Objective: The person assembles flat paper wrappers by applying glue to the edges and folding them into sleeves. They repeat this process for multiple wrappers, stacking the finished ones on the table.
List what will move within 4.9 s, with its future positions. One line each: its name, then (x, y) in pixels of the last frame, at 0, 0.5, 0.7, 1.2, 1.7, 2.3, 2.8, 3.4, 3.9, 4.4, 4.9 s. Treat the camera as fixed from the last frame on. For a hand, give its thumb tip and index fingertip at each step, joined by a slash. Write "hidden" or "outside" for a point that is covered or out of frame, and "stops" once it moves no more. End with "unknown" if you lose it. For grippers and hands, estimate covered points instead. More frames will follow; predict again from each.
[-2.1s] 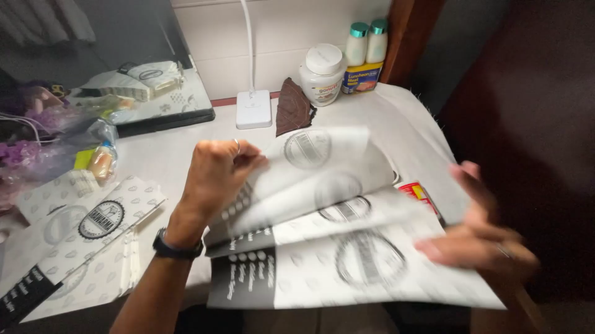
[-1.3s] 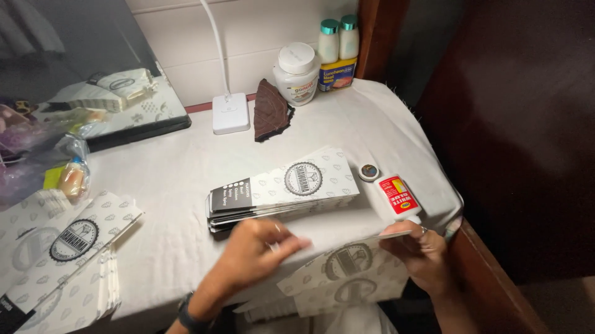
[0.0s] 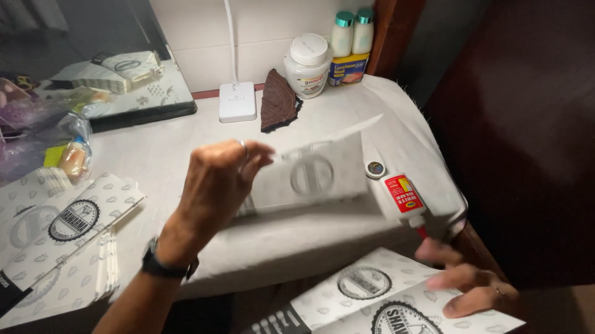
stack of printed paper wrappers: (297, 202) (297, 202) (297, 202) (297, 202) (297, 202) (297, 202) (297, 202) (278, 189) stops
printed shawarma paper wrapper: (296, 176) (291, 170) (290, 171) (279, 176) (279, 176) (279, 176) (279, 176) (279, 176) hidden hidden hidden
printed shawarma paper wrapper: (381, 302) (353, 294) (340, 265) (311, 276) (73, 238) (62, 240) (47, 239) (24, 246) stops
left hand: (272, 160)/(270, 156) (287, 183)/(280, 183) (286, 181)/(275, 182) (275, 282)/(269, 273) outside/(1, 254) (67, 279)/(20, 240) (33, 292)/(1, 248) (231, 208)/(224, 180) (266, 192)/(260, 171) (273, 201)/(260, 172) (254, 206)/(252, 190)
right hand: outside/(452, 319) (420, 267)/(416, 264) (408, 256)/(409, 249) (368, 253)/(356, 242) (312, 249)/(303, 238) (324, 247)/(314, 243) (323, 247)/(316, 244) (311, 176)/(307, 172) (291, 178)/(287, 159) (289, 186)/(285, 165) (292, 206)/(289, 191)

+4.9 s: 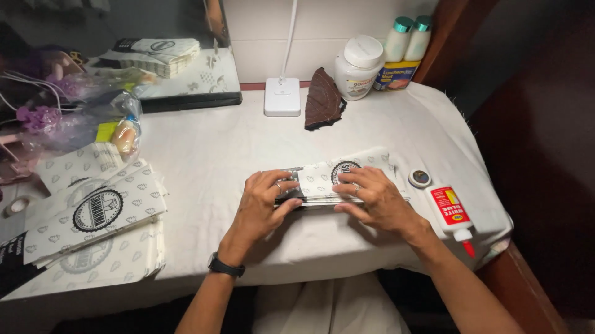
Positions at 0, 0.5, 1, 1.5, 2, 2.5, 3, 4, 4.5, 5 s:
stack of printed paper wrappers: (323, 188) (325, 187) (326, 188) (327, 186) (330, 177) (332, 175) (334, 177) (334, 171) stops
left hand: (300, 202)/(298, 187) (293, 196)/(295, 192) (288, 183)/(292, 182) (278, 181)/(279, 180) (312, 200)/(308, 199) (277, 204)/(277, 197) (270, 205)/(270, 198) (299, 201)/(306, 187) (297, 201)/(302, 191) (302, 183)/(304, 179)
right hand: (338, 206)/(335, 191) (336, 209)/(330, 204) (330, 205)/(326, 206) (329, 200)/(325, 205) (324, 198)/(324, 196) (357, 194)/(358, 192) (382, 212)/(368, 206) (332, 202)/(327, 201) stops

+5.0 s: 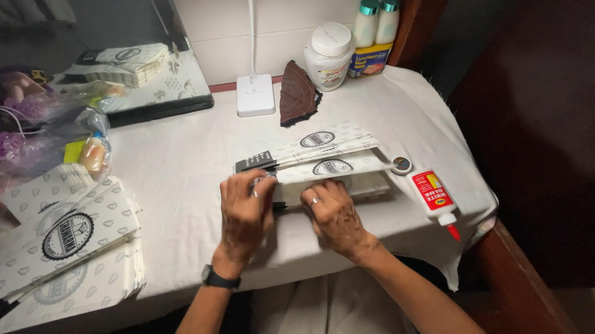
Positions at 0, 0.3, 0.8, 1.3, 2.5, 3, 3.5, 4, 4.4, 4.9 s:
stack of printed paper wrappers: (311, 169) (310, 169) (311, 168) (311, 169) (307, 170) (301, 165) (300, 165) (301, 158) (302, 182) (304, 183)
left hand: (273, 185)/(275, 181) (297, 221)/(304, 226) (291, 205)/(283, 198) (289, 203)/(285, 199) (236, 216)/(240, 207) (266, 209)/(266, 197) (272, 161)/(273, 145) (290, 176)/(270, 118) (285, 232)/(274, 156) (283, 225)/(279, 159)
right hand: (307, 199)/(306, 203) (307, 201)/(303, 198) (302, 201)/(304, 196) (302, 203)/(301, 198) (389, 192)/(376, 192) (322, 216)/(319, 195) (342, 158)/(328, 142) (329, 124)/(320, 121) (329, 214)/(315, 150) (346, 209)/(300, 147)

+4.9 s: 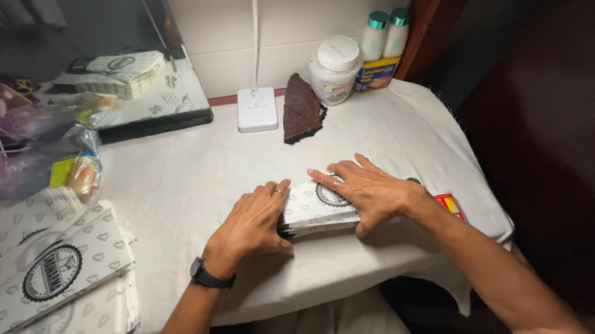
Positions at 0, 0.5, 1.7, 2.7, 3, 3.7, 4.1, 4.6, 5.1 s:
stack of printed paper wrappers: (314, 208) (320, 205) (319, 208) (320, 212) (320, 210) (327, 209) (325, 213) (323, 208) (304, 195)
left hand: (291, 253)/(287, 181) (301, 239)/(286, 190) (310, 256)/(308, 209) (314, 258)/(307, 205) (313, 260)/(305, 207) unknown
right hand: (359, 236)/(310, 170) (331, 264)/(310, 244) (312, 248)/(310, 205) (345, 207)/(351, 170) (354, 204)/(366, 159) (363, 196)/(346, 170) (363, 197)/(356, 174) (362, 177)/(358, 172) (333, 158)/(318, 132)

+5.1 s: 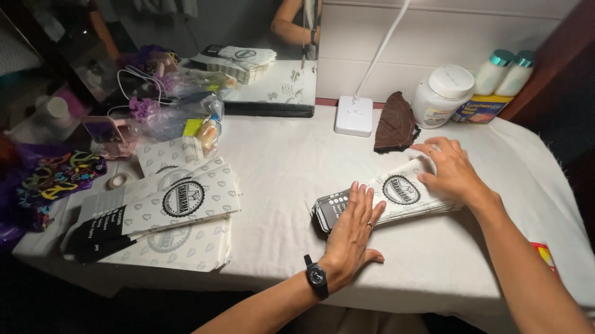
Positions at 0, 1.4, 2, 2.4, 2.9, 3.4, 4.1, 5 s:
white glue bottle with red label: (545, 256) (551, 268) (553, 257) (546, 257) (550, 257) stops
stack of printed paper wrappers: (386, 201) (393, 192) (381, 184) stops
printed shawarma paper wrapper: hidden hidden hidden (393, 177) (414, 222) (409, 251) (400, 250) (400, 250)
left hand: (383, 262)/(387, 203) (376, 232)/(366, 167) (370, 194)/(372, 192) (383, 203)/(380, 189) (389, 237)/(393, 232) (378, 277)/(386, 269) (367, 271)/(369, 267) (369, 268)/(370, 267)
right hand: (421, 176)/(412, 149) (514, 273)/(546, 254) (542, 243)/(554, 246) (541, 247)/(559, 241) (553, 253)/(579, 242) (466, 286)/(461, 276) (460, 284)/(458, 280) (462, 279)/(463, 285)

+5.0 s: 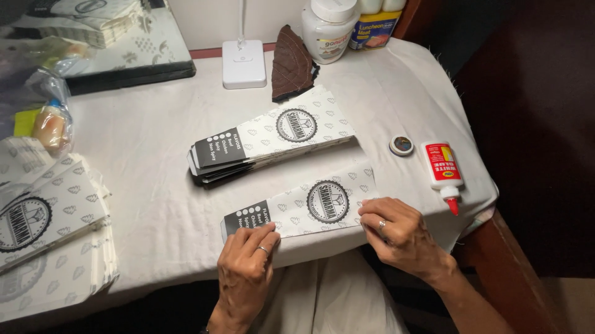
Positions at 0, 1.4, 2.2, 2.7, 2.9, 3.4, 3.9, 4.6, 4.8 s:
white glue bottle with red label: (444, 170) (444, 170) (441, 170) (467, 175) (433, 200) (435, 203) (398, 205) (354, 212) (293, 220)
printed shawarma paper wrapper: (304, 207) (303, 207) (307, 210) (312, 205) (311, 205) (310, 206) (311, 205) (306, 199) (306, 188)
left hand: (276, 235)/(276, 233) (269, 235)/(238, 201) (281, 240)/(269, 209) (281, 221)/(279, 212) (272, 210)/(263, 212) (273, 208)/(262, 211) (273, 206)/(268, 212) (273, 198)/(267, 204) (269, 193)/(265, 198)
right hand: (366, 218)/(366, 225) (322, 237)/(338, 168) (434, 189)/(442, 183) (464, 184)/(467, 179) (423, 208)/(434, 200) (424, 210)/(439, 202) (388, 217)/(408, 198) (343, 225)/(361, 207) (283, 234)/(298, 218)

